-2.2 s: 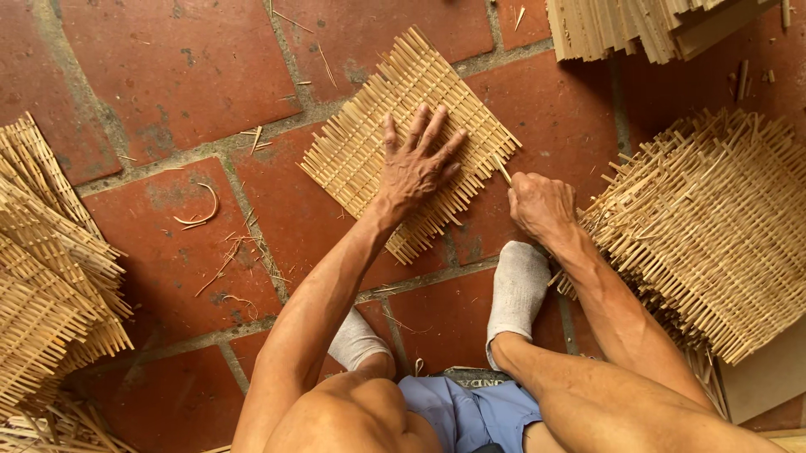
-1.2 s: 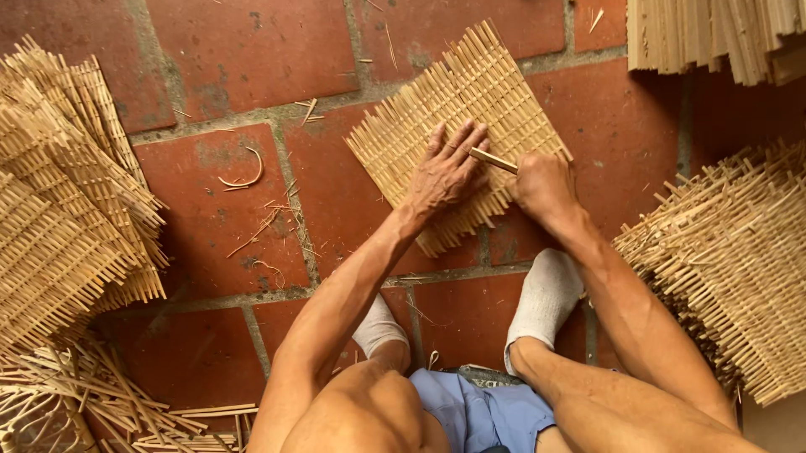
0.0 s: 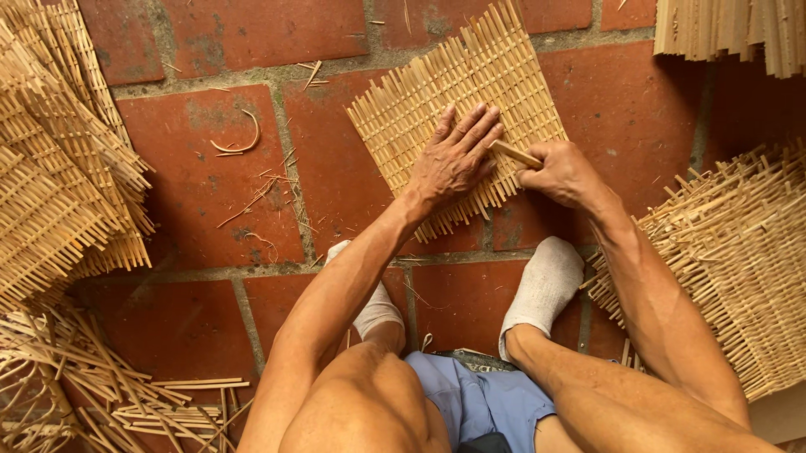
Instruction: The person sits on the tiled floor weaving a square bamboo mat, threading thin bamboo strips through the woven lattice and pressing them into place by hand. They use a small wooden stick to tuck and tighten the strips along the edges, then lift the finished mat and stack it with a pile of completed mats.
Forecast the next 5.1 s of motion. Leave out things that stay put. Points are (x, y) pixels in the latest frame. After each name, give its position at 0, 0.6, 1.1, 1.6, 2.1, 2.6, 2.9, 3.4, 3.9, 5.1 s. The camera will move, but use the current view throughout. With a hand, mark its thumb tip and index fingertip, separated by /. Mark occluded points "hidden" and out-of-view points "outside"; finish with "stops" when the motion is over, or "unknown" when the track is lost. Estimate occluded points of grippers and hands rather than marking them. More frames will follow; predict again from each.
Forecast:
square woven bamboo mat: (458, 121) (461, 119) (462, 115) (457, 125) (469, 134) (476, 132) (476, 131) (473, 132) (469, 136) (774, 254)
small flat wooden stick: (519, 155) (527, 167) (555, 79) (451, 37) (485, 17) (468, 18) (494, 3) outside outside outside
left hand: (496, 161)/(500, 121) (500, 159)/(503, 117) (528, 189)/(501, 126) (525, 197)/(503, 123) (516, 176)/(493, 107) (514, 169)/(493, 105) (516, 172)/(498, 103) (514, 175)/(494, 107) (510, 178)/(490, 107) (342, 191)/(343, 177)
right hand: (520, 167)/(525, 173) (525, 176)/(535, 182) (535, 99)/(536, 106) (482, 35)/(480, 60) (478, 40)/(482, 49) (471, 51)/(482, 53) (485, 42)/(493, 50) (479, 40)/(480, 51) (484, 39)/(479, 34) outside

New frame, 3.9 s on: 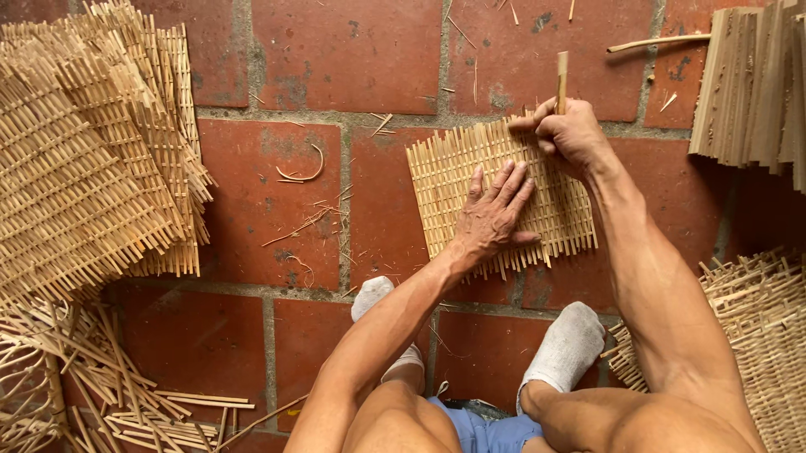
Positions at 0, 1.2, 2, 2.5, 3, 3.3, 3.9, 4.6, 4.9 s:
square woven bamboo mat: (501, 196) (775, 344) hidden hidden hidden hidden (726, 348) stops
woven bamboo mat with a bent corner strip: (63, 186) (63, 186) (63, 186) (14, 173) outside outside (507, 163) (507, 188) (508, 187)
small flat wooden stick: (562, 88) outside hidden hidden (571, 231) (581, 236) (573, 308) (459, 291) (459, 292)
left hand: (540, 243)/(529, 177) (380, 231)/(382, 218) (7, 233)/outside outside outside outside (406, 172)/(410, 172) (495, 209)/(499, 156) (496, 212)/(499, 159)
right hand: (536, 121)/(533, 116) outside unknown

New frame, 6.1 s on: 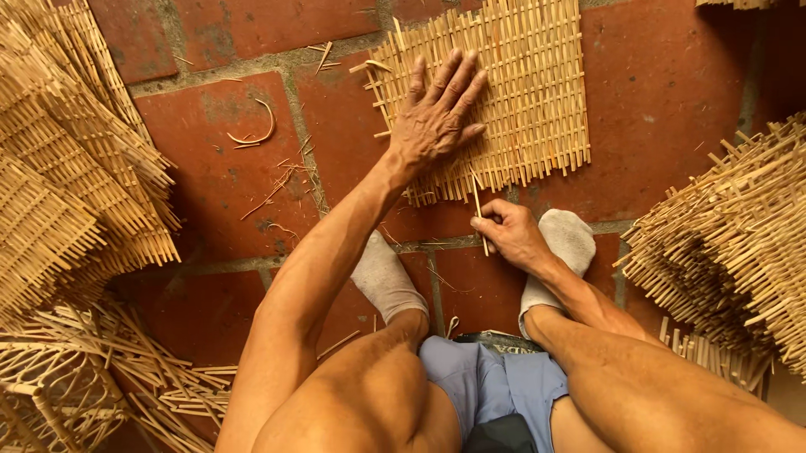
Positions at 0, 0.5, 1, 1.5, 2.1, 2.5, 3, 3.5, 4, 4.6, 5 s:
woven bamboo mat with a bent corner strip: (482, 101) (479, 101) (478, 97) (475, 96) (476, 92) (475, 88) (484, 83) stops
small flat wooden stick: (480, 215) (506, 223) (550, 216) (557, 211) (577, 187) (470, 154) (438, 167) (432, 178) (439, 171) (437, 163) (429, 177)
left hand: (487, 127)/(482, 67) (500, 131)/(505, 76) (506, 136)/(529, 83) (524, 146)/(537, 93) (527, 104)/(541, 55) (453, 128)/(446, 72) (461, 127)/(457, 70) (464, 125)/(459, 67) stops
right hand: (473, 220)/(476, 221) (501, 225)/(504, 226) (548, 222)/(549, 219) (549, 210)/(546, 216) (571, 199)/(567, 201) (467, 156)/(467, 149) (458, 161)/(455, 163) (449, 174)/(461, 179) (452, 171)/(455, 177) (450, 163)/(449, 156) (445, 173)/(443, 146)

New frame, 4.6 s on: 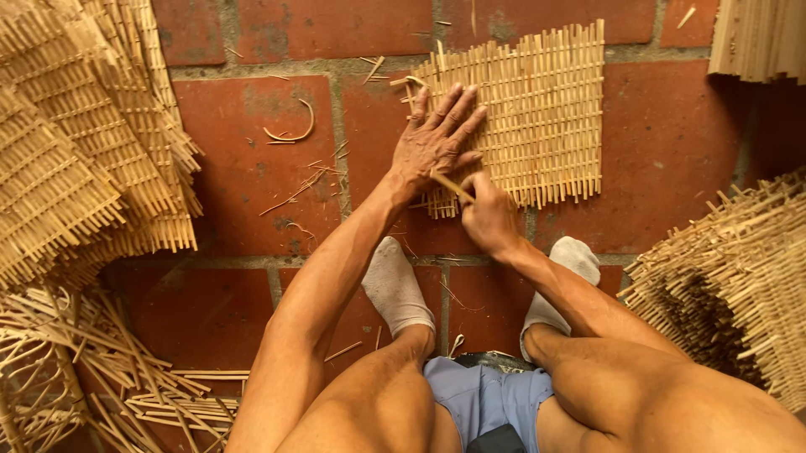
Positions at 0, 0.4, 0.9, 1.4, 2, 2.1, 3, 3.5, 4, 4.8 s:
woven bamboo mat with a bent corner strip: (508, 122) (509, 119) (511, 118) (510, 120) (494, 159) (494, 169) (485, 187) (487, 183) (492, 181) (495, 177)
small flat wooden stick: (455, 187) (446, 200) (453, 207) (452, 198) (596, 157) (653, 136) (566, 77) (534, 65) (503, 69) (480, 62)
left hand: (482, 157)/(486, 104) (484, 153)/(485, 100) (486, 151)/(487, 99) (484, 154)/(484, 102) (477, 201)/(476, 144) (477, 218)/(477, 158) (521, 226)/(523, 167) (508, 221)/(499, 160) (506, 223)/(497, 162) (496, 217)/(483, 154)
right hand: (467, 189)/(467, 183) (462, 198)/(463, 172) (457, 200)/(460, 174) (461, 211)/(462, 206) (594, 161)/(599, 176) (633, 146)/(622, 160) (555, 64)/(559, 82) (520, 60)/(525, 84) (488, 63)/(496, 85) (457, 62)/(471, 83)

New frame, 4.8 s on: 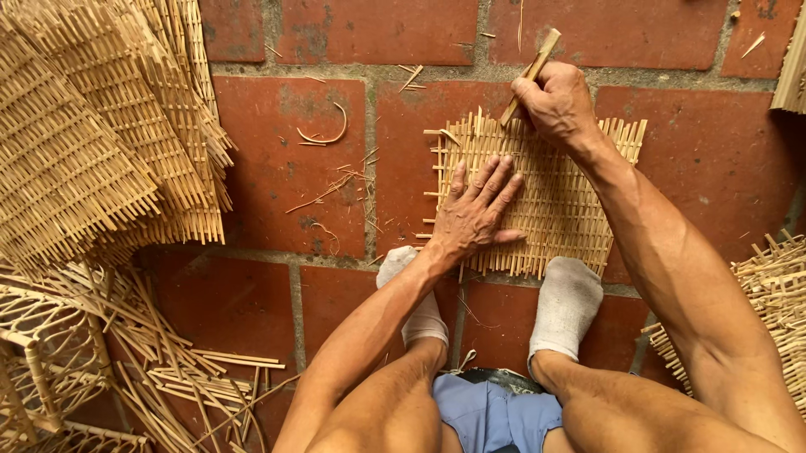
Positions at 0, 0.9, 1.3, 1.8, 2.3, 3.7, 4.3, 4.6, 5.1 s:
small flat wooden stick: (529, 77) (494, 78) (502, 66) (519, 85) (642, 75) (579, 81) (532, 76) (497, 66) (496, 68)
left hand: (526, 237)/(520, 171) (527, 233)/(517, 173) (527, 234)/(520, 167) (526, 235)/(517, 170) (549, 233)/(550, 178) (532, 242)/(530, 183) (511, 221)/(495, 161) stops
right hand: (504, 75)/(516, 98) (468, 90)/(489, 111) (487, 61)/(489, 86) (503, 74)/(520, 99) (624, 64)/(619, 92) (561, 71)/(570, 102) (512, 68)/(520, 98) (476, 62)/(483, 94) (475, 60)/(486, 87)

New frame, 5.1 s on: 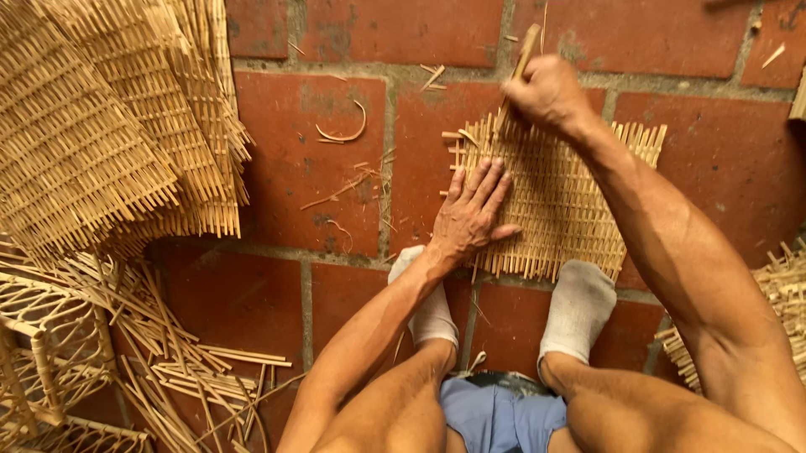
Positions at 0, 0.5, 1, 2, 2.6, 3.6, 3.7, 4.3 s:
woven bamboo mat with a bent corner strip: (549, 199) (548, 200) (542, 203) outside outside hidden hidden hidden
square woven bamboo mat: (73, 145) (73, 145) (73, 145) (73, 145) (73, 145) outside outside outside
small flat wooden stick: (518, 73) (535, 74) (711, 127) outside outside hidden hidden (643, 210)
left hand: (524, 227)/(508, 165) (519, 225)/(505, 165) (478, 139)/(492, 140) (397, 234)/(407, 216) (220, 231)/(216, 215) outside outside outside
right hand: (496, 65)/(506, 91) (523, 65)/(530, 91) (689, 119)/(671, 125) outside outside (483, 235)/(488, 224) (483, 236)/(487, 227) (537, 224)/(541, 217)

